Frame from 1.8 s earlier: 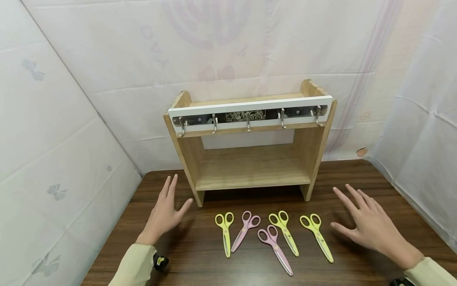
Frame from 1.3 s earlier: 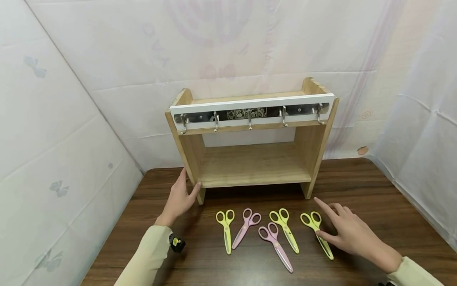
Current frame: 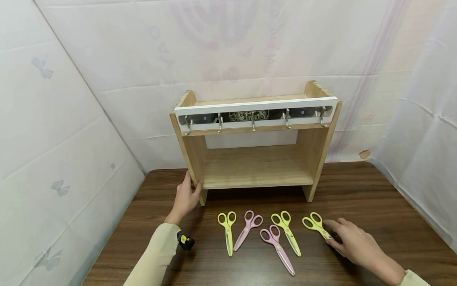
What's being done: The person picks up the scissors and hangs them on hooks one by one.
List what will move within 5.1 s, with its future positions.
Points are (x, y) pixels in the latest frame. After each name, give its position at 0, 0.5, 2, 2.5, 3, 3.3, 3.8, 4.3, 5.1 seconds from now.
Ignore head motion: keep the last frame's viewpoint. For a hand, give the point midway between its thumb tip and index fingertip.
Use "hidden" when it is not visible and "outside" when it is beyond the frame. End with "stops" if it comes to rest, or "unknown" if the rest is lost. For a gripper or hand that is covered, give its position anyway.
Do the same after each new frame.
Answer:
yellow scissors: (320, 229) (321, 228) (333, 167) (333, 150) (327, 142) (325, 142) (323, 143) (321, 144) (317, 144)
right hand: (319, 233) (322, 238) (336, 174) (334, 156) (328, 148) (326, 148) (324, 149) (320, 151) (317, 153)

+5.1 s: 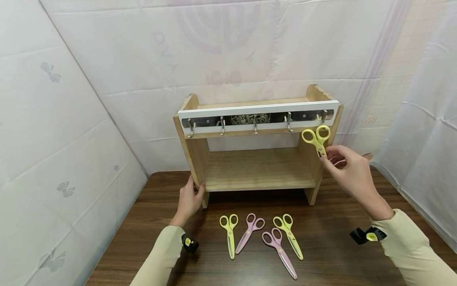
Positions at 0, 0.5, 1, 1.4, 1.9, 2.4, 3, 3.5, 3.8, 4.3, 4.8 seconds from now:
right hand: (319, 156) (315, 158) (314, 158) (315, 158) (315, 161) (324, 172) (310, 193) (290, 210) (284, 221) (281, 232) (282, 236)

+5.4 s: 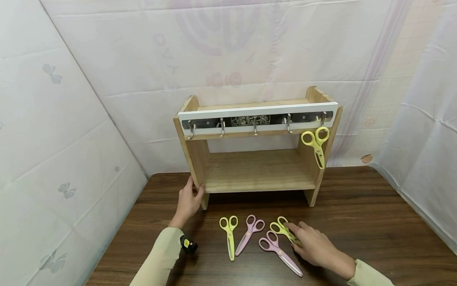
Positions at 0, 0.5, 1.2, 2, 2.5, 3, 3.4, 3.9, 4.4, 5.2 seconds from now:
yellow scissors: (288, 234) (292, 231) (299, 226) (300, 226) (301, 215) (303, 188) (304, 167) (301, 153) (298, 150) (295, 150)
right hand: (283, 236) (288, 229) (301, 234) (303, 235) (304, 220) (308, 191) (309, 172) (303, 159) (300, 156) (297, 159)

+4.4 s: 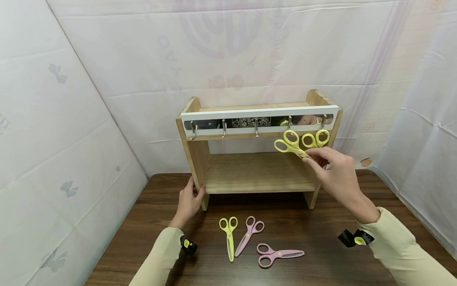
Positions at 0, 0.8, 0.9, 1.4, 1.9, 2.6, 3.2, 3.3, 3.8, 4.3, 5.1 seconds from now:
yellow scissors: (298, 152) (296, 152) (295, 152) (289, 152) stops
right hand: (300, 157) (297, 161) (297, 162) (292, 167) (287, 168) (287, 169) (290, 180) (291, 183) (286, 211) (278, 238) (281, 252)

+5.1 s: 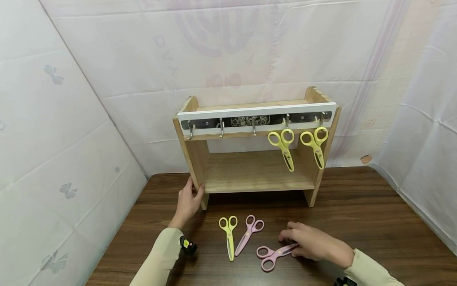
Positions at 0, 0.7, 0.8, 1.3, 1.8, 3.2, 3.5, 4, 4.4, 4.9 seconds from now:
pink scissors: (277, 253) (277, 254) (277, 254) (278, 252) (278, 252) (266, 202) (261, 190) (258, 167) (257, 155) (258, 153)
right hand: (281, 251) (285, 254) (285, 254) (286, 253) (286, 252) (274, 200) (270, 191) (265, 175) (261, 169) (262, 168)

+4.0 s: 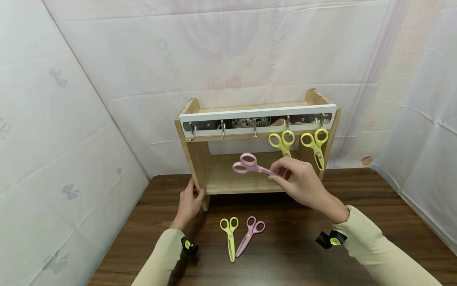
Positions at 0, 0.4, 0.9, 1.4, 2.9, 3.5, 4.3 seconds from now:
pink scissors: (258, 168) (258, 157) (258, 154) (259, 155) (255, 154) stops
right hand: (265, 176) (262, 170) (263, 169) (263, 169) (253, 170) (253, 171) (256, 185)

